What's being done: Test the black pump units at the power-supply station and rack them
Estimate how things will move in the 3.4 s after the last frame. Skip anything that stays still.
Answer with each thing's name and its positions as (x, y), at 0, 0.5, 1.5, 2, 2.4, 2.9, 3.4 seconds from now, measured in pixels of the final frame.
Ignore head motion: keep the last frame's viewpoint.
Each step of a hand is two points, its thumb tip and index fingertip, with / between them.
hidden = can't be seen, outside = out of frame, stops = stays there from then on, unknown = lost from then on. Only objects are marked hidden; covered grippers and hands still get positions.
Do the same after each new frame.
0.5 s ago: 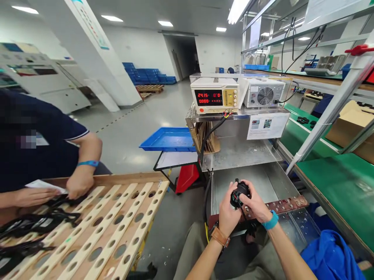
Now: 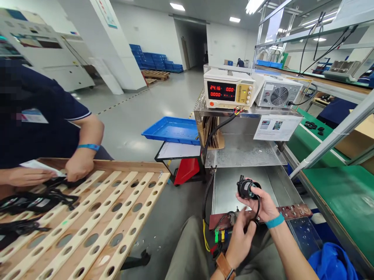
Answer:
left hand: (253, 221)/(249, 204) (251, 249)/(254, 245) (241, 200)/(242, 207) (242, 198)/(241, 206) unknown
right hand: (251, 189)/(247, 181) (243, 183)/(245, 178) (242, 190)/(241, 186) (242, 187)/(241, 185) (241, 185)/(241, 185) (241, 188)/(241, 186) (242, 180)/(241, 181)

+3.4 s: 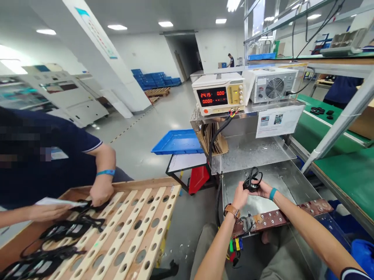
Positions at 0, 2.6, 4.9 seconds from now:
black pump with bundled cable: (252, 184) outside hidden
left hand: (247, 190)/(247, 187) outside outside

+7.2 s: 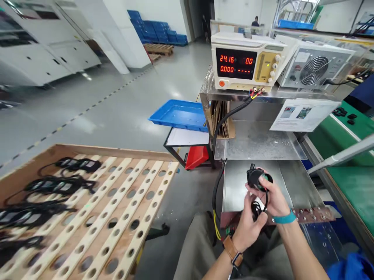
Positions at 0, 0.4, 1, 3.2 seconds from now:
black pump with bundled cable: (257, 179) (281, 196) (260, 186) (257, 181)
black pump head cover with nozzle: (251, 176) (272, 191) hidden hidden
left hand: (266, 213)/(254, 188) outside/(294, 274) (258, 200)/(251, 197) unknown
right hand: (260, 178)/(257, 171) (280, 186)/(277, 188) (255, 181)/(256, 180) (255, 177)/(256, 177)

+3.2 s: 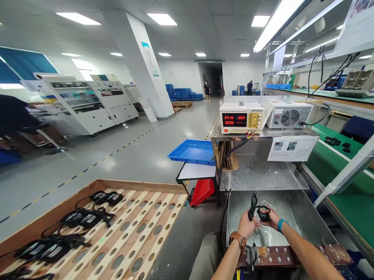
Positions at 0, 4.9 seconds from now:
right hand: (261, 208)/(262, 208) (283, 224)/(290, 215)

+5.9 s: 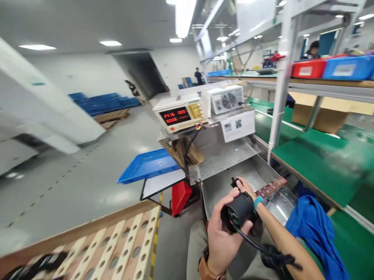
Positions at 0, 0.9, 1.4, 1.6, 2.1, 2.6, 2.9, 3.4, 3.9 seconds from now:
black pump with bundled cable: (240, 211) (211, 192) (213, 182) (215, 179) (218, 171) (224, 187) stops
black pump head cover with nozzle: hidden (213, 184) (207, 183) (209, 179) (220, 172) hidden hidden hidden hidden
left hand: (251, 223)/(235, 201) (214, 197)/(211, 183) (229, 210)/(224, 196) (237, 220)/(235, 204) (217, 210)/(222, 214) (224, 195)/(227, 200) (224, 194)/(228, 201) (226, 197)/(229, 205) (226, 197)/(229, 205)

